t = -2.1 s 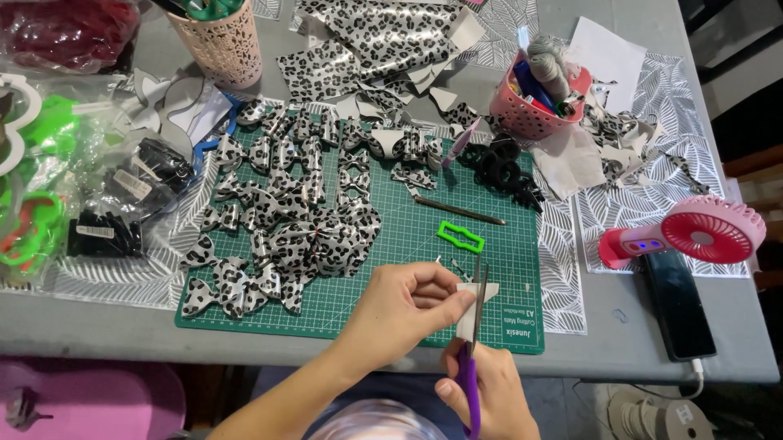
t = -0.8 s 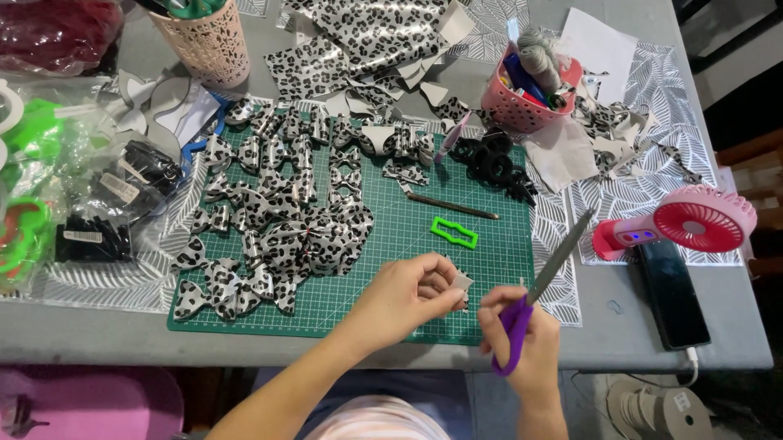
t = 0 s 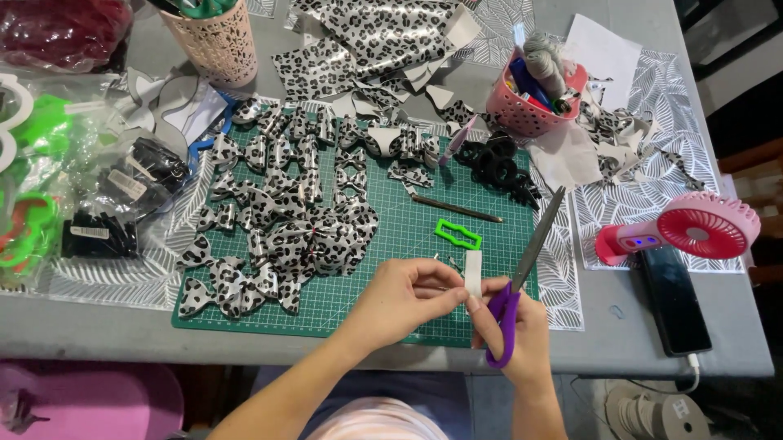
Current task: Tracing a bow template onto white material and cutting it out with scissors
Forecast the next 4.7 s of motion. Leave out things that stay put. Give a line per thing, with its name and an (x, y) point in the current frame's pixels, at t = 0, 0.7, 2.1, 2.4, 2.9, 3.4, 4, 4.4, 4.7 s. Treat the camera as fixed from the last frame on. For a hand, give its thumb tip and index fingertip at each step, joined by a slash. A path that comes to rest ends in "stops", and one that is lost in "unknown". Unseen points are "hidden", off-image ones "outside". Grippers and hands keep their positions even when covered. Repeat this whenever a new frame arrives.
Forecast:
purple-handled scissors: (515, 288) (481, 351) (476, 348) (476, 349) (475, 350) (475, 351) (473, 349) (475, 342) (473, 340)
small white material strip: (473, 275) (464, 260) (473, 282) (472, 283) (469, 290) (471, 295) (469, 302) stops
left hand: (466, 295)/(465, 294) (458, 278)/(453, 282) (468, 298)/(461, 303) (467, 299)/(460, 304) (469, 288)/(462, 293) stops
right hand: (468, 300)/(475, 301) (461, 390)/(460, 381) (450, 381)/(460, 383) (450, 380)/(464, 386) (449, 386)/(462, 387) (447, 382)/(465, 388) (445, 381)/(461, 386) (446, 373)/(464, 379) (444, 371)/(465, 381)

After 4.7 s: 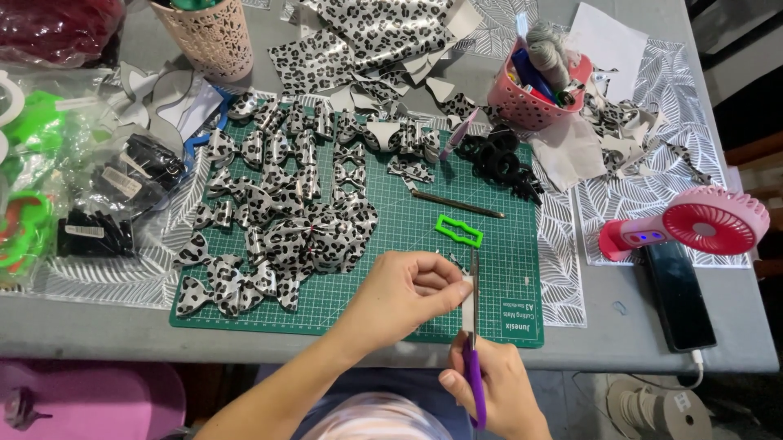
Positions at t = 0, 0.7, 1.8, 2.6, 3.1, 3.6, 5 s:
purple-handled scissors: (472, 340) (466, 336) (537, 280) stops
small white material strip: (469, 304) (449, 298) hidden (478, 254) (442, 266) (402, 280) hidden
long wavy white-backed leopard scrap: (456, 105) (456, 105) (456, 105) (456, 105) (456, 105) (456, 105) (451, 82)
small leopard-print offcuts: hidden (468, 288) (450, 279) hidden hidden hidden hidden
left hand: (469, 288)/(464, 295) (449, 284)/(445, 290) (429, 289)/(431, 268) (475, 263)/(473, 255) (483, 257)/(471, 218) (341, 316)/(336, 298) (341, 342)/(345, 339)
right hand: (443, 369)/(464, 379) (442, 364)/(457, 373) (460, 288)/(465, 277) (564, 160)/(557, 157) (583, 167)/(585, 162) (418, 278)/(398, 262) (462, 80)/(467, 80)

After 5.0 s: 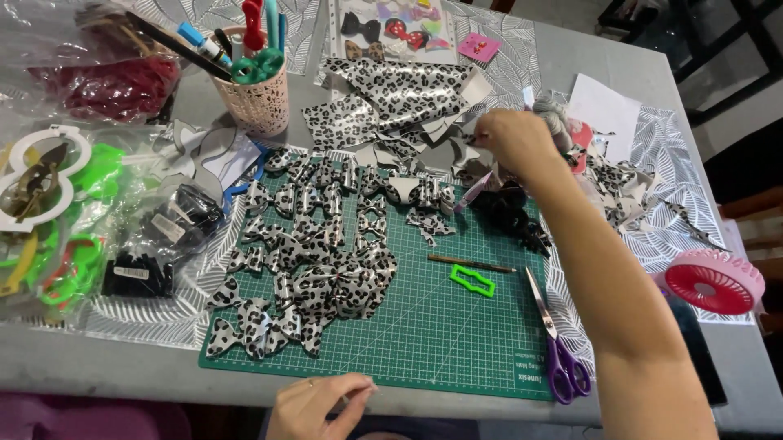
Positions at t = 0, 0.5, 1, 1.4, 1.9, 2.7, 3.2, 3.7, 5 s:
green plastic bow template: (472, 281) (472, 281) (472, 281) (472, 281) (472, 281) (472, 281) (477, 282) (514, 315) (547, 304)
long wavy white-backed leopard scrap: (467, 139) (548, 166) (465, 334) (449, 333) (443, 335) (476, 336) stops
left hand: (369, 389)/(372, 385) (459, 282)/(465, 236) (428, 338)/(446, 335) (391, 369)/(394, 358) (402, 388)/(406, 355) (429, 398)/(430, 349) (427, 395)/(430, 349) (423, 391)/(422, 358) (429, 388)/(431, 352)
right hand: (478, 139)/(483, 139) (565, 183)/(543, 168) (489, 339)/(480, 337) (485, 331)/(482, 319) (453, 315)/(459, 312) (543, 236)/(546, 229) (490, 297)/(493, 278) (521, 341)/(530, 320) (556, 329)/(576, 316)

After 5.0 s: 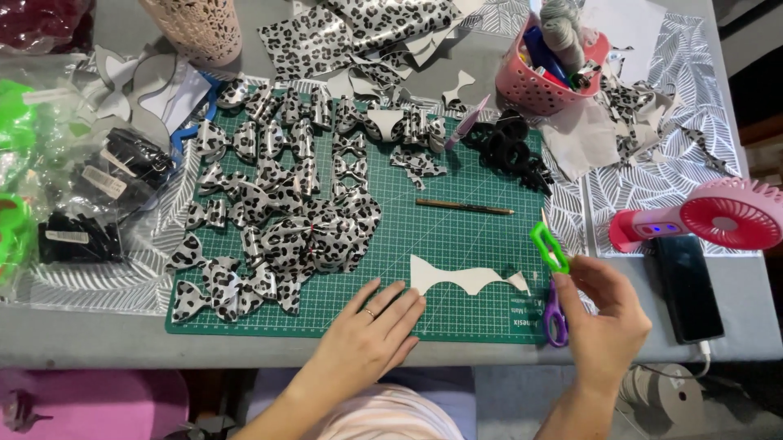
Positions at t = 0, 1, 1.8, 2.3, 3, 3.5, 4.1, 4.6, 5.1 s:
green plastic bow template: (549, 248) (481, 275) (483, 269) (483, 265) (481, 268) (486, 269) (486, 271) (481, 269) (479, 268)
brown pencil: (465, 207) (465, 207) (465, 207) (465, 207) (465, 207) (465, 207) (579, 221) (530, 301) (527, 297)
left hand: (421, 339)/(424, 303) (461, 292)/(462, 265) (460, 288)/(462, 264) (460, 289)/(460, 264) (464, 284)/(460, 267) (475, 283)/(467, 272) stops
right hand: (559, 274)/(581, 260) (495, 289)/(504, 268) (497, 292)/(507, 276) (499, 287)/(508, 272) (497, 289)/(504, 270) (497, 287)/(496, 255) (568, 238)/(572, 221) (488, 290)/(511, 291) (484, 286)/(501, 286)

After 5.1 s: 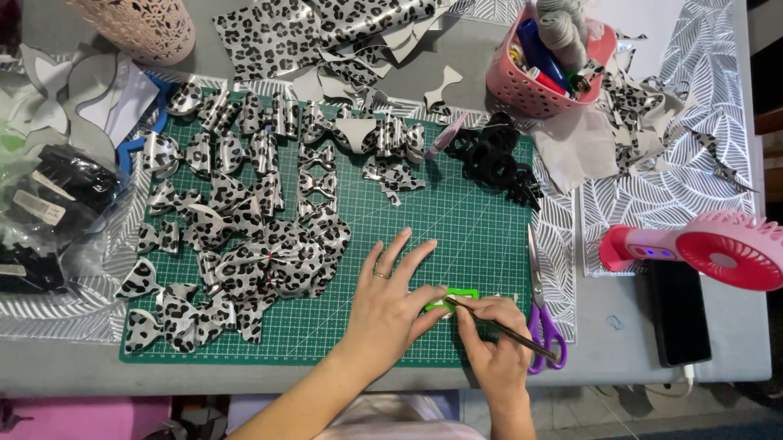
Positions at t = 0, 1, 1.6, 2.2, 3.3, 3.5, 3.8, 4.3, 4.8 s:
brown pencil: (503, 329) (496, 316) (499, 291) (516, 287) (556, 319) (530, 326) (524, 329) (519, 336) (507, 294)
right hand: (459, 311)/(477, 315) (453, 313)/(462, 309) (459, 297)/(470, 297) (469, 292)/(483, 292) (503, 300)/(530, 305) (483, 301)/(502, 312) (479, 304)/(497, 313) (482, 300)/(489, 315) (478, 295)/(486, 295)

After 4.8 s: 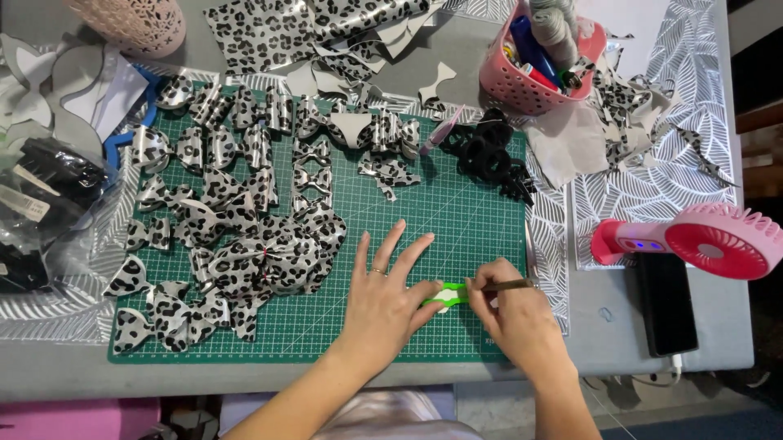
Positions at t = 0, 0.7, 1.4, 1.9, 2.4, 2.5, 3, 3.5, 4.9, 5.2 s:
green plastic bow template: (447, 295) (445, 295) (446, 295) (447, 295) (448, 296) (448, 295) (405, 284) (408, 294) (395, 292) (397, 292)
brown pencil: (502, 286) (507, 292) (510, 291) (504, 303) (520, 318) (545, 335) (475, 301) stops
long wavy white-backed leopard scrap: (445, 298) (445, 298) (445, 298) (445, 298) (445, 298) (445, 298) (442, 287) (439, 289) (399, 296) (395, 295)
left hand: (445, 304)/(438, 290) (447, 306)/(438, 291) (445, 306)/(439, 291) (445, 306)/(437, 292) (444, 306)/(437, 293) (444, 307)/(439, 291) (394, 298)/(390, 274) (398, 305)/(391, 285) (390, 307)/(382, 280) (397, 301)/(391, 281)
right hand: (472, 289)/(481, 288) (468, 287)/(482, 293) (468, 288)/(482, 293) (472, 295)/(483, 298) (467, 300)/(480, 310) (501, 301)/(504, 297) (468, 293)/(466, 265) (439, 299)/(435, 274) (422, 301)/(418, 275) (422, 301)/(419, 277)

